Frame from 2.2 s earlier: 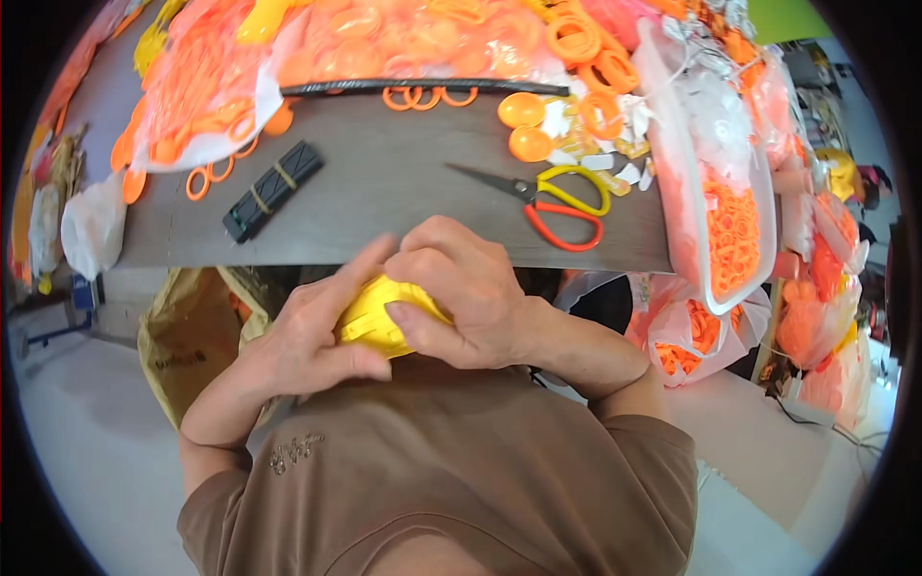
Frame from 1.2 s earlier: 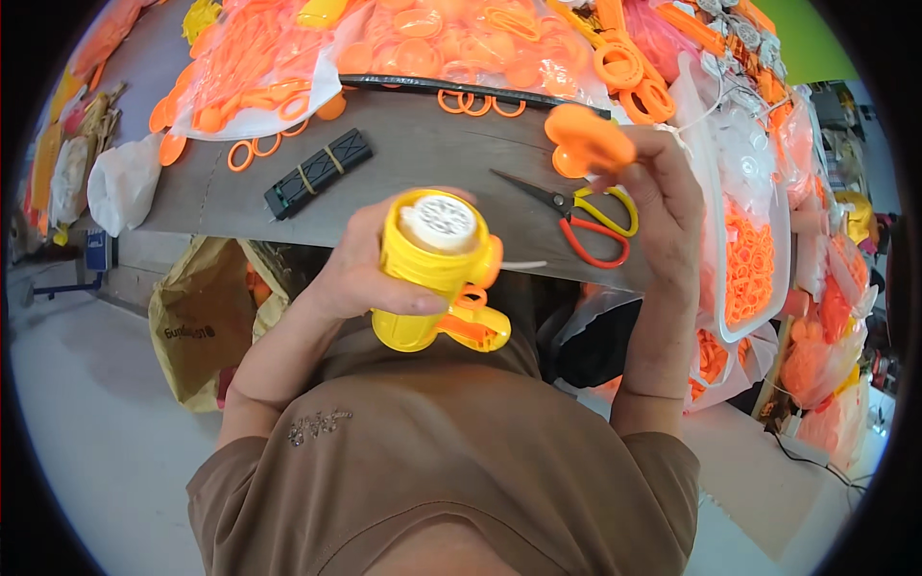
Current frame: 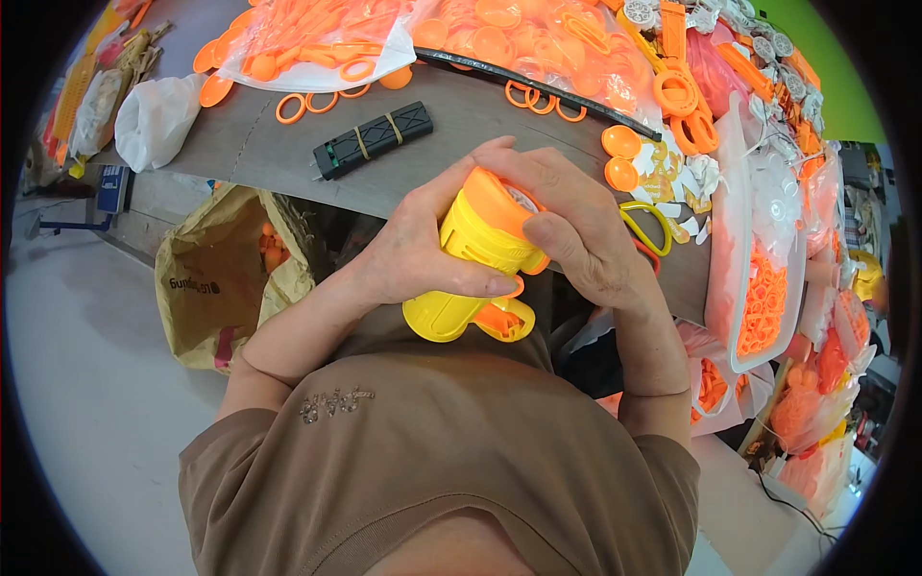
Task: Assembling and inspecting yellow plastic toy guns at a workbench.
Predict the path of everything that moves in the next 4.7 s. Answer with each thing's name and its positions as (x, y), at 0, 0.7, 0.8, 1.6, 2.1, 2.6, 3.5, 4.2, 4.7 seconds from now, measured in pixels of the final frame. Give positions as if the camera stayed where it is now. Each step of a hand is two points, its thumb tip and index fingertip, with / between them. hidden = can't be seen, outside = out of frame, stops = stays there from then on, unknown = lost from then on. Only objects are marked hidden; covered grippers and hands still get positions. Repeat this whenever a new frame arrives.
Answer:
yellow plastic toy gun: (468, 262) (464, 297) (462, 303) (466, 307) (492, 291) (481, 329) (505, 234) (484, 184) (478, 188)
orange ring-shaped nozzle cap: (504, 203) (492, 250) (489, 258) (494, 263) (550, 255) (517, 309) (619, 231) (583, 190) (567, 184)
left hand: (514, 282)/(507, 149) (487, 320)/(487, 186) (486, 321)/(484, 189) (491, 325)/(493, 227) (531, 321)/(539, 189) (494, 365)/(530, 300) (464, 271)/(448, 189) (398, 136)/(395, 98) (313, 66)/(300, 56)
right hand: (523, 224)/(490, 161) (506, 269)/(475, 223) (502, 275)/(469, 229) (491, 306)/(507, 260) (566, 292)/(546, 185) (498, 321)/(489, 267) (620, 236)/(594, 179) (565, 198)/(561, 159) (555, 181)/(547, 158)

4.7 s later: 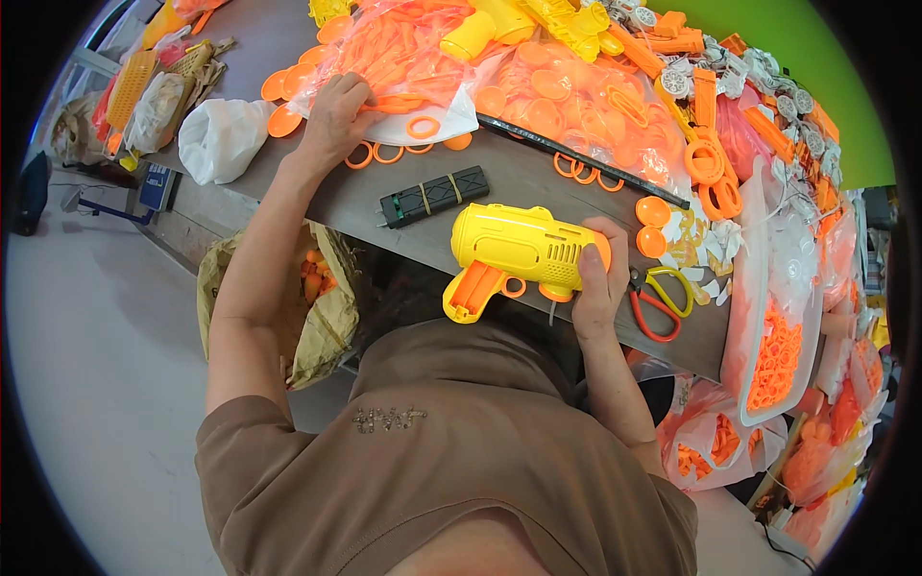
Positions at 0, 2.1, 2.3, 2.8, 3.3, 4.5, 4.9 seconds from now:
yellow plastic toy gun: (524, 249) (519, 284) (519, 287) (529, 277) (520, 297) (531, 339) (539, 347)
orange ring-shaped nozzle cap: (602, 252) (590, 274) (592, 279) (592, 274) (580, 307) (583, 374) (600, 346)
flat orange plastic strip: hidden (500, 237) (501, 240) (523, 238) (510, 272) (501, 340) (505, 334)
left hand: (378, 113)/(367, 103) (495, 252)/(514, 227) (495, 257)/(514, 231) (517, 303)/(533, 216) (504, 309)/(524, 248) (511, 350)/(501, 315) (517, 364)/(519, 322)
right hand: (592, 249)/(587, 226) (572, 280)/(576, 239) (564, 283)/(577, 242) (567, 272)/(579, 239) (550, 313)/(576, 263) (547, 400)/(579, 339) (565, 373)/(586, 301)

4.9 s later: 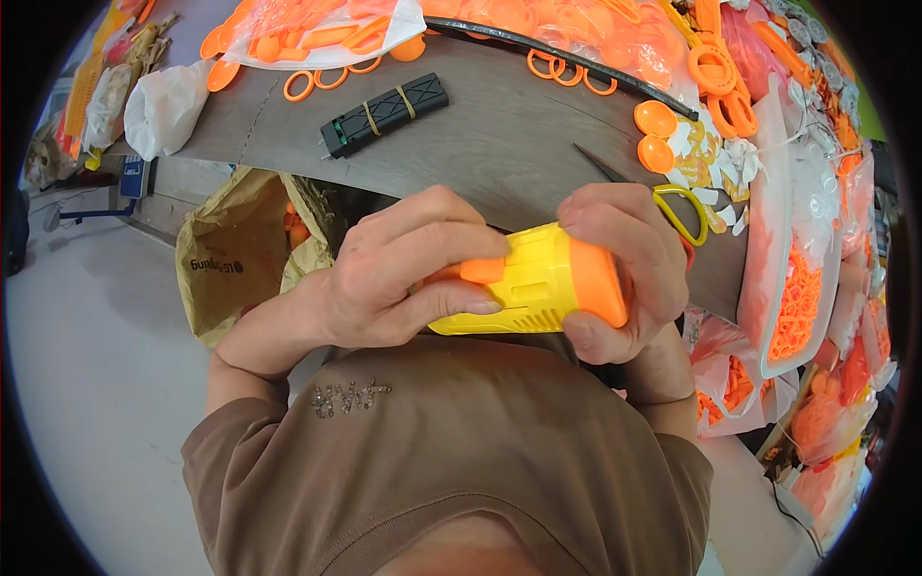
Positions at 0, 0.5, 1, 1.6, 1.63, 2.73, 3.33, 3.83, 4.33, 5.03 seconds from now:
yellow plastic toy gun: (516, 285) (496, 324) (526, 307) (554, 169) (544, 167) (462, 326) (470, 328) stops
orange ring-shaped nozzle cap: (598, 282) (560, 319) (604, 297) (645, 285) (639, 282) (546, 361) (552, 356) stops
flat orange plastic strip: (475, 269) (464, 317) (436, 293) hidden hidden (522, 123) stops
left hand: (490, 308)/(488, 253) (471, 343)/(471, 305) (446, 326)/(432, 284) (424, 107)/(433, 45) (411, 133)/(427, 52) (447, 360)/(472, 285) (445, 362)/(479, 291) (450, 362)/(483, 294) (448, 353)/(477, 285) (446, 360)/(474, 277)
right hand: (552, 318)/(575, 220) (529, 351)/(525, 267) (571, 325)/(574, 240) (547, 289)/(665, 277) (540, 279)/(656, 273) (512, 330)/(520, 295) (514, 330)/(543, 300) (517, 333)/(544, 303) (519, 327)/(525, 304) (520, 317)/(539, 302)

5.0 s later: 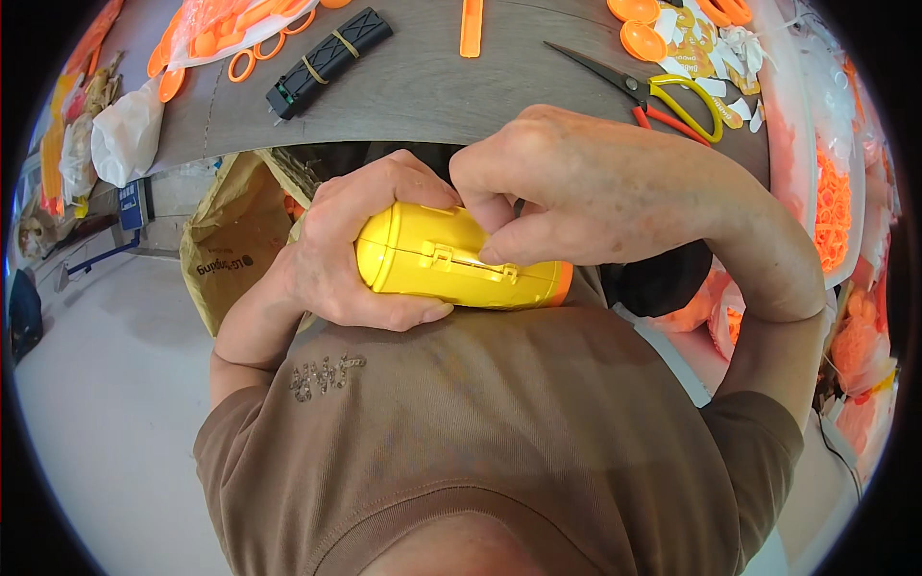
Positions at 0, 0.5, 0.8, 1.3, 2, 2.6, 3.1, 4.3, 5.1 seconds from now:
yellow plastic toy gun: (454, 259) (448, 263) (450, 264) (447, 249) (405, 252) (433, 265) (436, 243) (392, 122) (576, 121)
orange ring-shaped nozzle cap: (562, 284) hidden hidden hidden hidden (527, 254) (528, 237) (558, 116) (703, 109)
left hand: (437, 308)/(448, 205) (439, 308)/(447, 214) (449, 304)/(453, 215) (450, 291)/(449, 202) (427, 256)/(432, 228) (391, 301)/(408, 256) (402, 267)/(408, 229) (234, 137)/(325, 73) (487, 21)/(457, 26)
right hand: (514, 243)/(533, 221) (515, 248)/(504, 231) (531, 256)/(518, 244) (526, 248)/(520, 236) (474, 257)/(454, 243) (523, 297)/(508, 220) (481, 292)/(477, 182) (501, 196)/(533, 41) (689, 115)/(668, 62)

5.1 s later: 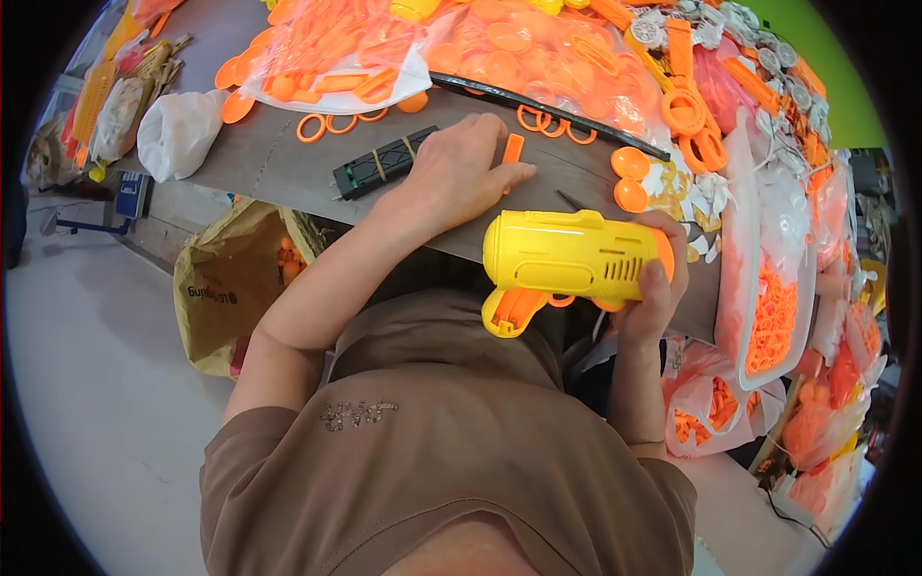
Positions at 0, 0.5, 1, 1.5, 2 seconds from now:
yellow plastic toy gun: (569, 259) (541, 233) (521, 228) (526, 222) (532, 206)
orange ring-shaped nozzle cap: (663, 256) (619, 212) (585, 201) (593, 202) (616, 212)
flat orange plastic strip: (511, 156) (522, 175) (509, 190) (512, 186) (531, 163)
left hand: (520, 163)/(495, 159) (507, 186)/(531, 161) (511, 264)/(508, 178) (509, 255)/(510, 169) (250, 110)/(240, 104)
right hand: (650, 264)/(646, 217) (597, 217)/(591, 183) (563, 198)/(563, 178) (582, 195)/(572, 174) (608, 203)/(595, 179)

